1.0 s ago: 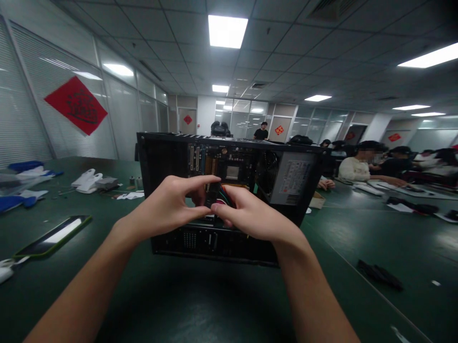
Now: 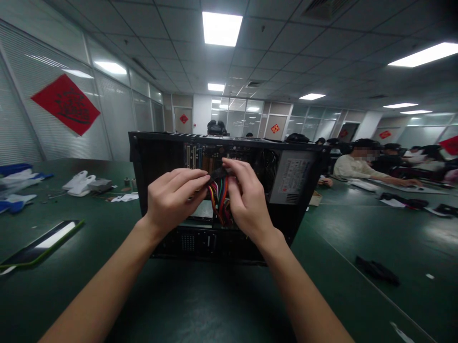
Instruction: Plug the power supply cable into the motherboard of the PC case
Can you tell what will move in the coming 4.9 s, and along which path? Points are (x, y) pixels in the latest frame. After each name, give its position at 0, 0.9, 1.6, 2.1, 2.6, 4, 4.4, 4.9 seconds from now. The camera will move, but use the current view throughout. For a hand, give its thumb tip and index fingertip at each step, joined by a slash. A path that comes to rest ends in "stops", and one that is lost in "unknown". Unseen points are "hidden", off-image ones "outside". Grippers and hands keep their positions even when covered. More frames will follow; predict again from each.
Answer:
multicolored power supply cable with black connector: (220, 189) (227, 210) (223, 212) (224, 211) (222, 210) (222, 210) (223, 208) (226, 209)
left hand: (205, 189)/(210, 182) (218, 202)/(223, 202) (216, 202)/(218, 202) (215, 202)/(218, 202) (218, 202)/(222, 202) (218, 204)/(220, 201) (221, 201)/(222, 202) (221, 201)/(223, 202)
right hand: (229, 179)/(215, 166) (236, 207)/(234, 206) (231, 211)/(230, 209) (233, 211)/(229, 207) (234, 204)/(228, 203) (232, 202)/(228, 201) (232, 202)/(230, 202) (238, 204)/(232, 204)

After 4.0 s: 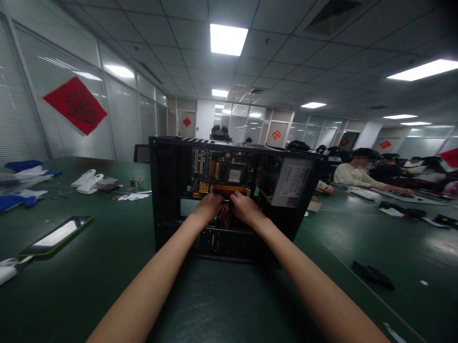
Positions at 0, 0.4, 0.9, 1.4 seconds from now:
right hand: (235, 204)/(232, 202) (235, 203)/(233, 204) (241, 205)/(235, 206) (241, 202)/(241, 205)

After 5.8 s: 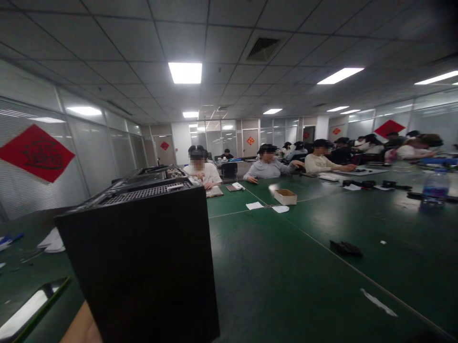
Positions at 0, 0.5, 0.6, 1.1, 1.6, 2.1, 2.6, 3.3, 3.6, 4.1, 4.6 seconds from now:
black PC case: hidden (195, 237) (197, 230) (210, 214) (211, 217) stops

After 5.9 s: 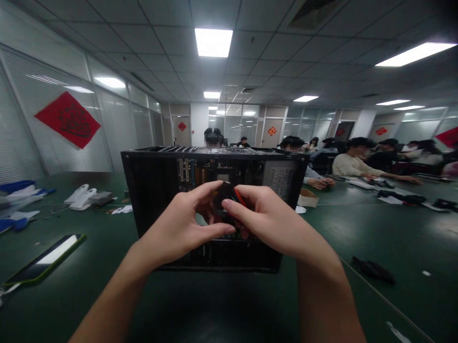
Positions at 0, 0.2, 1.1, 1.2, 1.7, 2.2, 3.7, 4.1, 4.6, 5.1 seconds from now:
multicolored power supply cable with black connector: (230, 198) (226, 206) (212, 208) (212, 207) (203, 217) (199, 218) (195, 213) (197, 215) (200, 213) (222, 199)
left hand: (233, 228)/(227, 185) (228, 222)/(227, 187) (209, 218)/(215, 187) (209, 219)/(213, 188) (209, 236)/(210, 195) (208, 245)/(207, 205) (198, 228)/(185, 219) (204, 238)/(188, 218) (205, 228)/(193, 216) (210, 204)/(217, 185)
right hand: (221, 203)/(222, 214) (222, 194)/(227, 216) (212, 216)/(196, 186) (211, 216)/(197, 182) (205, 228)/(193, 176) (200, 231)/(184, 181) (191, 226)/(175, 186) (201, 225)/(181, 187) (204, 223)/(187, 185) (213, 199)/(205, 168)

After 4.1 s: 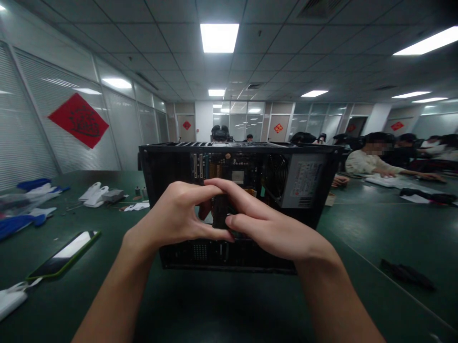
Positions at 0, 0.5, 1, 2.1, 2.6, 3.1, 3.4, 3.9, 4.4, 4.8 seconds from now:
multicolored power supply cable with black connector: (223, 212) (226, 210) (250, 194) (235, 215) (236, 215) (234, 217) (233, 217) (235, 218) (233, 215) (230, 213)
left hand: (231, 237)/(212, 215) (230, 225)/(216, 212) (234, 199)/(242, 179) (227, 205)/(229, 203) (228, 208)/(229, 210) unknown
right hand: (229, 222)/(205, 181) (231, 219)/(210, 179) (239, 194)/(228, 161) (243, 204)/(237, 202) (244, 208)/(242, 210) (243, 211)/(242, 211) (243, 212)/(241, 210) (243, 211)/(240, 211) (245, 210)/(239, 210) (241, 205)/(235, 207)

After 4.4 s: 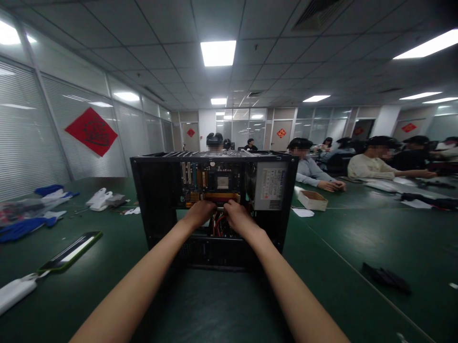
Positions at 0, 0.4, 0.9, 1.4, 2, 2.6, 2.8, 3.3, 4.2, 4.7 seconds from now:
black PC case: (215, 210) (215, 210) (215, 210) (215, 210) (215, 210) (215, 210) (215, 210) (206, 212) (212, 217) (212, 219)
multicolored power supply cable with black connector: (219, 218) (217, 217) (216, 217) (217, 218) (218, 217) (220, 218) (221, 218) (225, 222) (220, 231) (220, 231)
left hand: (214, 211)/(215, 212) (216, 211)/(217, 211) (215, 211)/(217, 211) (219, 212)/(219, 209) (217, 209)/(219, 210) (217, 210)/(219, 210) (217, 209)/(219, 210) (216, 216)/(219, 221) (211, 228)/(210, 238) (204, 223)/(206, 234)
right hand: (230, 213)/(225, 214) (227, 209)/(222, 211) (226, 212)/(222, 211) (225, 212)/(223, 210) (229, 212)/(226, 210) (234, 212)/(229, 213) (234, 212)/(229, 213) (235, 219)/(238, 221) (245, 250)/(249, 248) (241, 274)/(246, 259)

